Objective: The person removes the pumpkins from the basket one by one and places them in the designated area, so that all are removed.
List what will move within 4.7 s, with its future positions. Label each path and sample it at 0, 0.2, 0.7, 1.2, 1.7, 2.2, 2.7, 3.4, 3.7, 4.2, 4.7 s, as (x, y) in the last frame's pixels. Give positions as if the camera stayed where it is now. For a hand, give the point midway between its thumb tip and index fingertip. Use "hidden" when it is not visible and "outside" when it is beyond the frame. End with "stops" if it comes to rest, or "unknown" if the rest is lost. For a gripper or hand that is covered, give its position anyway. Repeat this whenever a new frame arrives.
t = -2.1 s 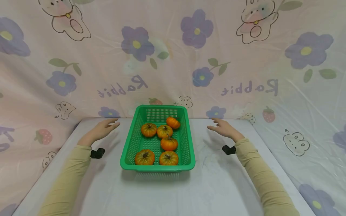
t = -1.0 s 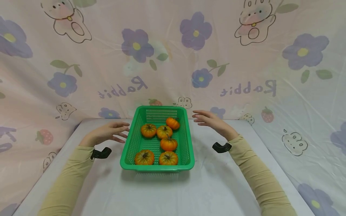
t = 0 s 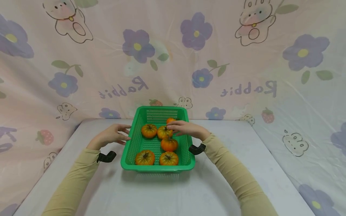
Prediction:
small orange pumpkin: (169, 145) (169, 145) (169, 145) (169, 145) (169, 144) (167, 141) (169, 133) (183, 123) (189, 122) (201, 119) (203, 123)
right hand: (169, 127) (167, 127) (166, 133) (166, 140) (168, 144) (167, 141) (171, 134) (184, 124) (191, 122) (202, 120) (205, 124)

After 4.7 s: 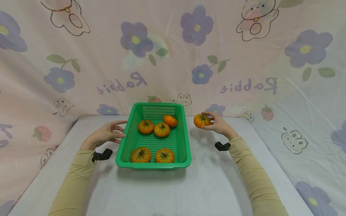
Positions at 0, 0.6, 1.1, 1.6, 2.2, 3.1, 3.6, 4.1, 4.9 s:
small orange pumpkin: (202, 121) (199, 125) (196, 125) stops
right hand: (204, 121) (200, 125) (198, 126) (196, 126) (198, 125) (203, 115) (194, 112) (179, 122) (166, 138)

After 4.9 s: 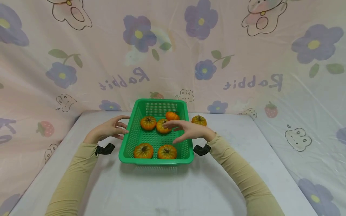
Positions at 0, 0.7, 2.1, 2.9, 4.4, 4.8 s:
small orange pumpkin: (167, 152) (167, 152) (167, 152) (167, 152) (171, 137) (186, 121)
right hand: (169, 135) (167, 142) (165, 148) (166, 147) (174, 133) (191, 119)

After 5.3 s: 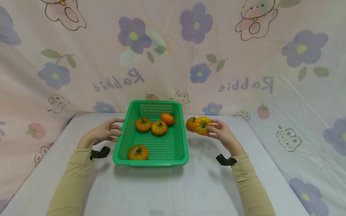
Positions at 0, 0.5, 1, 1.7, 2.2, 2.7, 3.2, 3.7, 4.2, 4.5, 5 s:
small orange pumpkin: (203, 125) (212, 132) (213, 133) (212, 127) (209, 125) stops
right hand: (209, 124) (219, 131) (220, 132) (218, 127) (217, 125) (217, 125) (222, 126) (225, 114) (212, 104) (195, 105) (172, 113)

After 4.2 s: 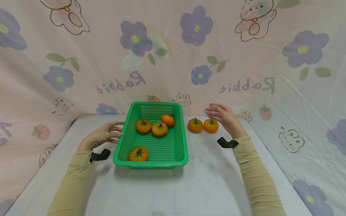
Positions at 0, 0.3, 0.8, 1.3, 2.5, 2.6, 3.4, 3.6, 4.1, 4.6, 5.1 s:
small orange pumpkin: (138, 154) (138, 154) (138, 154) (138, 154) (138, 154) (138, 154) (138, 154) (139, 154) (140, 154) (145, 145) (157, 130)
right hand: (213, 105) (196, 106) (173, 114) (154, 129) (141, 143) (140, 144) (138, 147) (140, 148) (140, 149) (146, 138) (160, 124)

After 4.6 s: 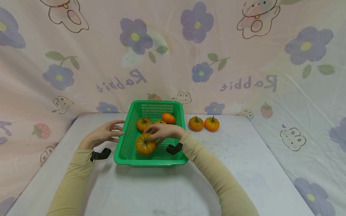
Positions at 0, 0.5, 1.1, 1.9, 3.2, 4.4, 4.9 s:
small orange pumpkin: (146, 144) (158, 129) (176, 118) (196, 120) (224, 125) (230, 128) (230, 126)
right hand: (147, 137) (161, 123) (182, 114) (204, 116) (232, 124) (240, 127) (239, 126)

